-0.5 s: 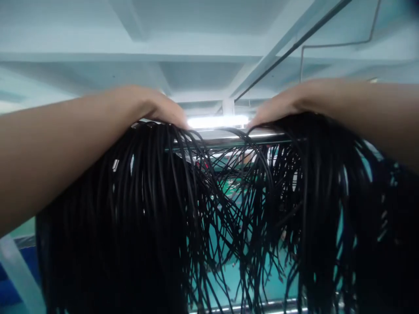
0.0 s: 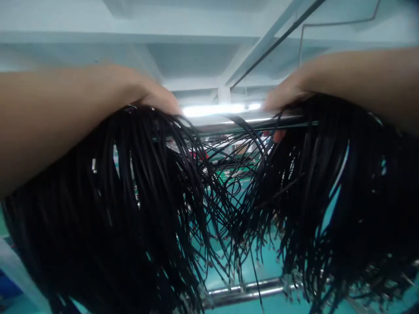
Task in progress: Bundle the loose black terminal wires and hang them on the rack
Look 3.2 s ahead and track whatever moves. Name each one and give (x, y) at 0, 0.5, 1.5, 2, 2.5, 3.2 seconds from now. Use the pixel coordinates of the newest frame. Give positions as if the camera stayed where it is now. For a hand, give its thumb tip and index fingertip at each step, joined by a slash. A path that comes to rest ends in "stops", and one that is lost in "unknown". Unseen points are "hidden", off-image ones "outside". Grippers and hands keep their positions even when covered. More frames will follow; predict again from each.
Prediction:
bundle of black terminal wires: hidden (111, 189) (120, 188) (123, 187) (120, 187) (114, 188)
bundle of black terminal wires: (340, 196) (314, 181) (347, 171) (359, 176) (361, 181) (361, 181)
right hand: (247, 118)/(262, 124) (226, 189)/(223, 188) (241, 172)/(245, 153) (254, 200)/(261, 186) (251, 218)/(247, 199) (273, 242)/(266, 245)

